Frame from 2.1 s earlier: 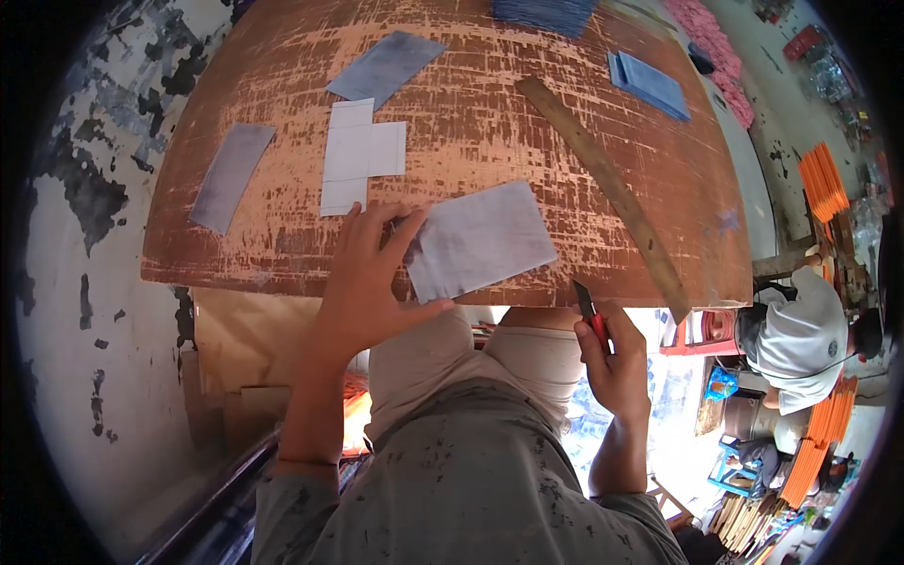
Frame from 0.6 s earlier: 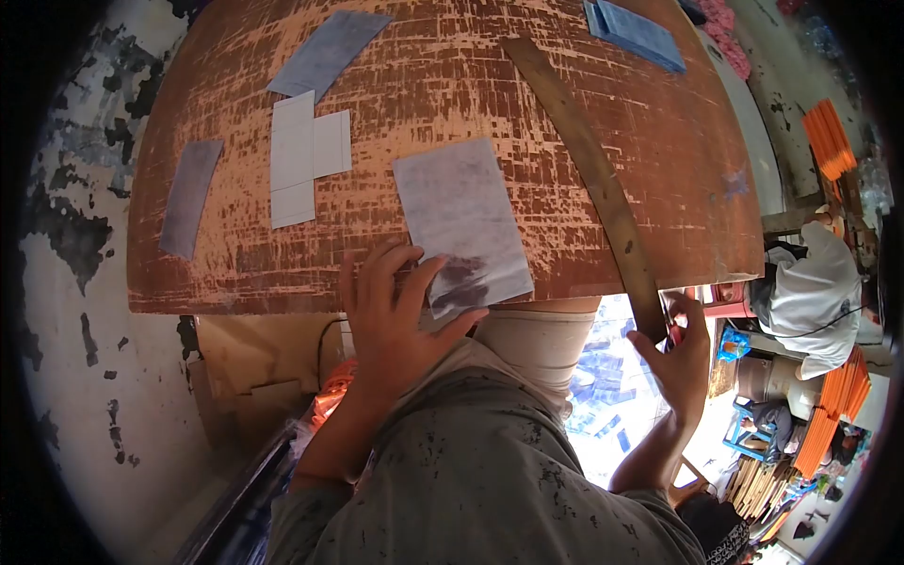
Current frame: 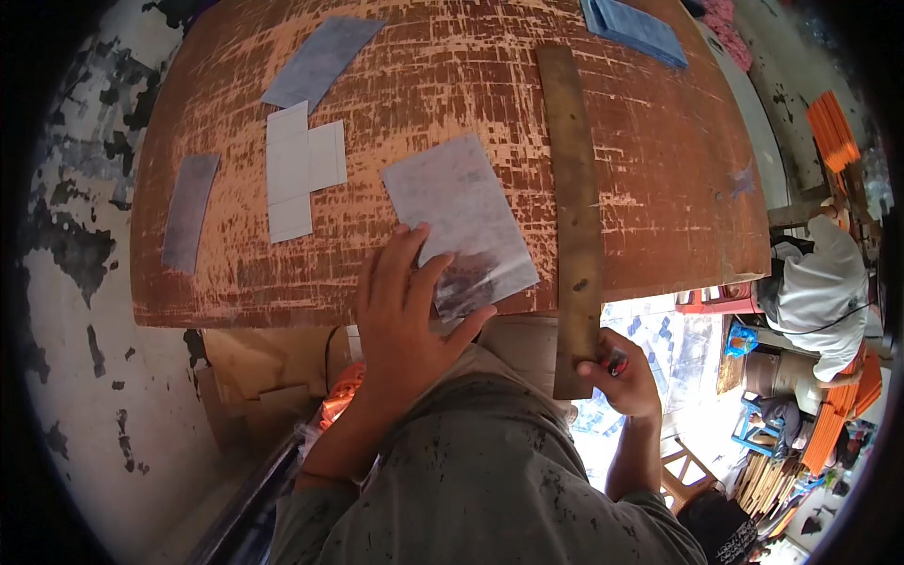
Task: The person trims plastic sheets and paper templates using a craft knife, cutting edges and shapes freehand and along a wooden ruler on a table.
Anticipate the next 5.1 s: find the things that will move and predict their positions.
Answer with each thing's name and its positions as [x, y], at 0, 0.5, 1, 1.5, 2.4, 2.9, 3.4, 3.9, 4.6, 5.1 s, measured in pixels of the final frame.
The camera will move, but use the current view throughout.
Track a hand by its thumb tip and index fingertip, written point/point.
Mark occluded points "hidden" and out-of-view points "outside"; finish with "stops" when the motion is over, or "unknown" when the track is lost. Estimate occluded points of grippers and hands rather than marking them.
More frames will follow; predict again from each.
stack of translucent plastic sheets: [460, 229] [482, 207] stops
long brown ruler: [576, 212] [449, 235] [444, 233] [445, 235] [444, 237] [446, 244] stops
red craft knife: [617, 364] [570, 395] [557, 393] [555, 395] [554, 394] [590, 368] [511, 297] [506, 291] [506, 296] [521, 333]
left hand: [486, 311]/[446, 261] [473, 305]/[430, 224] [478, 310]/[447, 227] [481, 310]/[447, 227] [484, 318]/[450, 226] stops
right hand: [573, 370]/[576, 351] [533, 411]/[546, 395] [525, 412]/[532, 395] [526, 418]/[525, 396] [526, 417]/[527, 397] [575, 382]/[572, 349] [505, 321]/[526, 317] [503, 310]/[527, 314] [495, 321]/[522, 318] [521, 362]/[541, 362]

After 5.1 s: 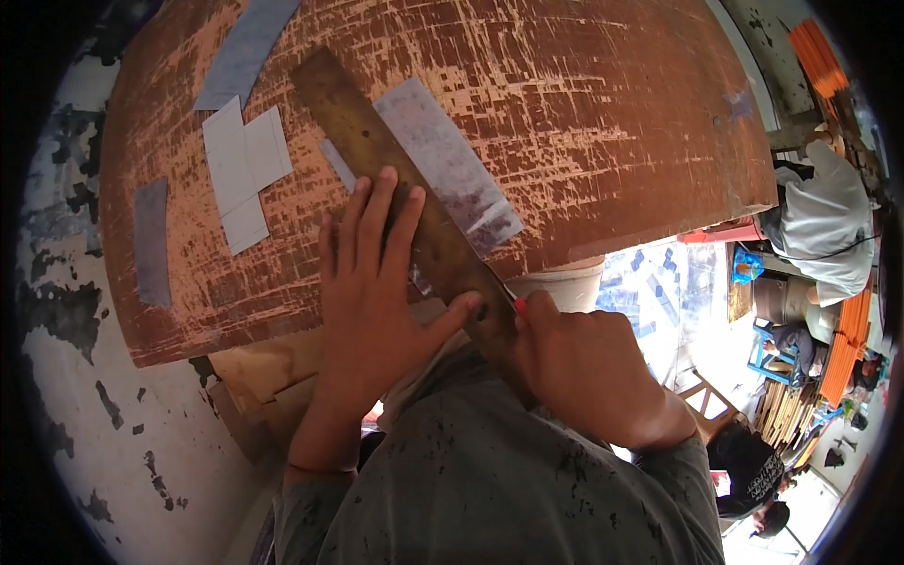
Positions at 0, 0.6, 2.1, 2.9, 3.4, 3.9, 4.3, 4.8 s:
red craft knife: [517, 304] [490, 260] [512, 296] [495, 258] [488, 258] [517, 301] [508, 271] [489, 257]
right hand: [521, 337]/[544, 332] [487, 290]/[510, 280] [511, 327]/[539, 319] [494, 282]/[513, 277] [480, 284]/[504, 276] [514, 326]/[542, 326] [506, 291]/[530, 294] [487, 284]/[510, 278]

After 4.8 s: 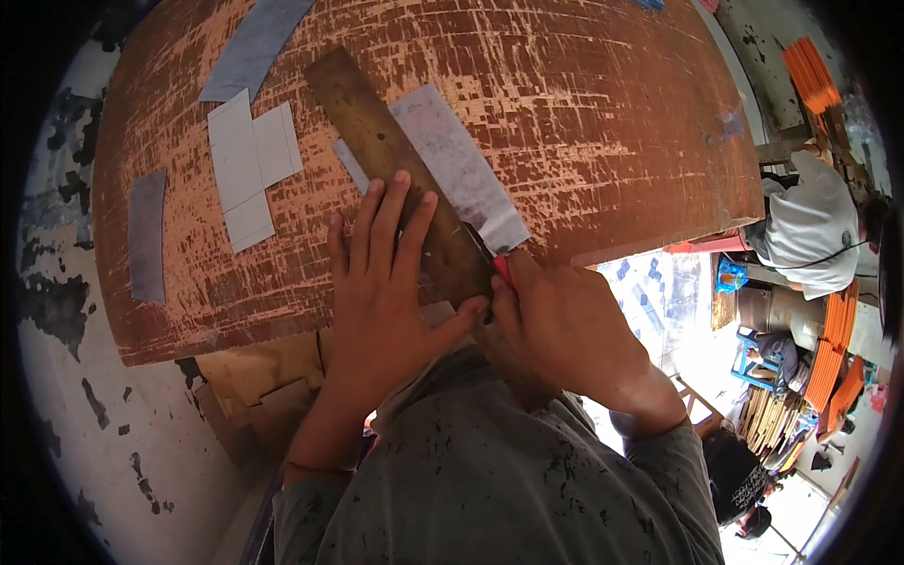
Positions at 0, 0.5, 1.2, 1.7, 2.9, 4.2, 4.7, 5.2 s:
stack of translucent plastic sheets: [452, 174] [452, 174] [452, 174] [452, 174] [452, 174] [434, 186] [457, 167] [450, 178]
long brown ruler: [425, 220] [425, 220] [424, 222] [425, 220] hidden [538, 146] [431, 195] [409, 203]
red craft knife: [499, 263] [509, 285] [529, 305] [501, 262] [554, 320] [648, 307] [585, 314] [555, 331]
right hand: [496, 288]/[517, 283] [504, 307]/[529, 306] [528, 328]/[553, 327] [499, 286]/[517, 283] [537, 333]/[555, 329] [595, 299]/[617, 309] [532, 326]/[560, 327] [507, 337]/[531, 336]

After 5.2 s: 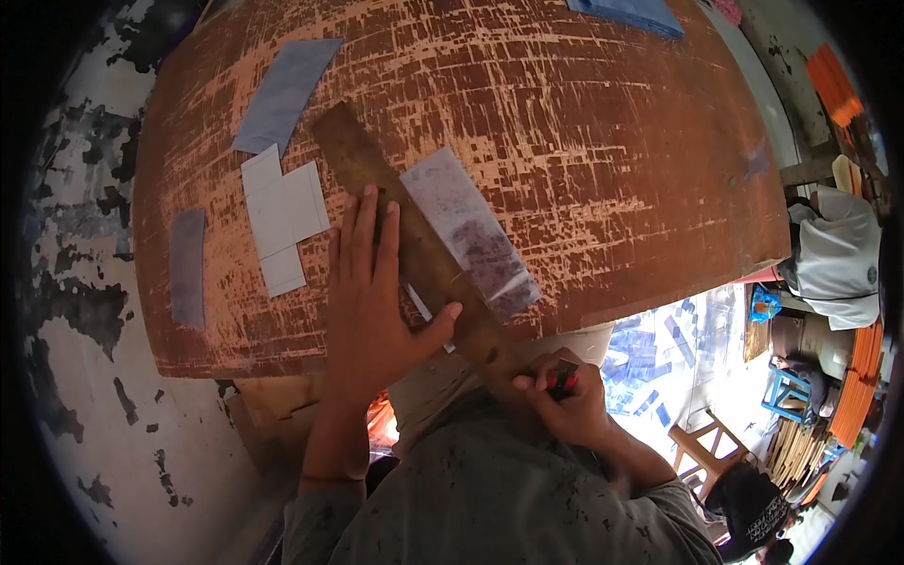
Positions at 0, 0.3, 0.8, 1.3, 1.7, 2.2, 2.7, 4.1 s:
red craft knife: [564, 381] [564, 383] [562, 383] [564, 384] [563, 384] [561, 384] [576, 361] [420, 194]
right hand: [518, 385]/[540, 386] [518, 386]/[539, 385] [515, 386]/[537, 384] [512, 385]/[535, 381] [513, 386]/[534, 382] [514, 390]/[535, 388] [545, 371]/[552, 351] [419, 218]/[450, 212]

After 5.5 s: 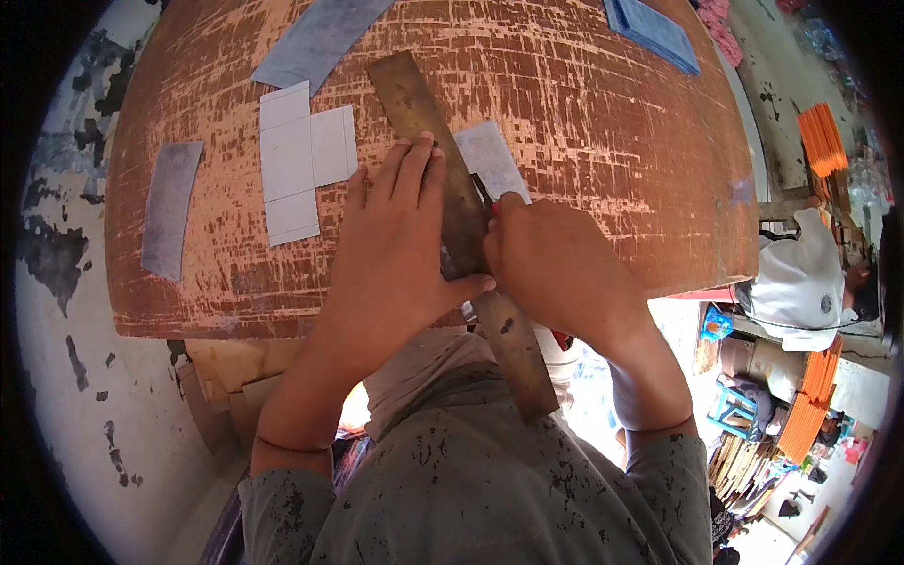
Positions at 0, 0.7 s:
red craft knife: [493, 206] [476, 162]
right hand: [491, 236]/[512, 230] [482, 191]/[500, 187]

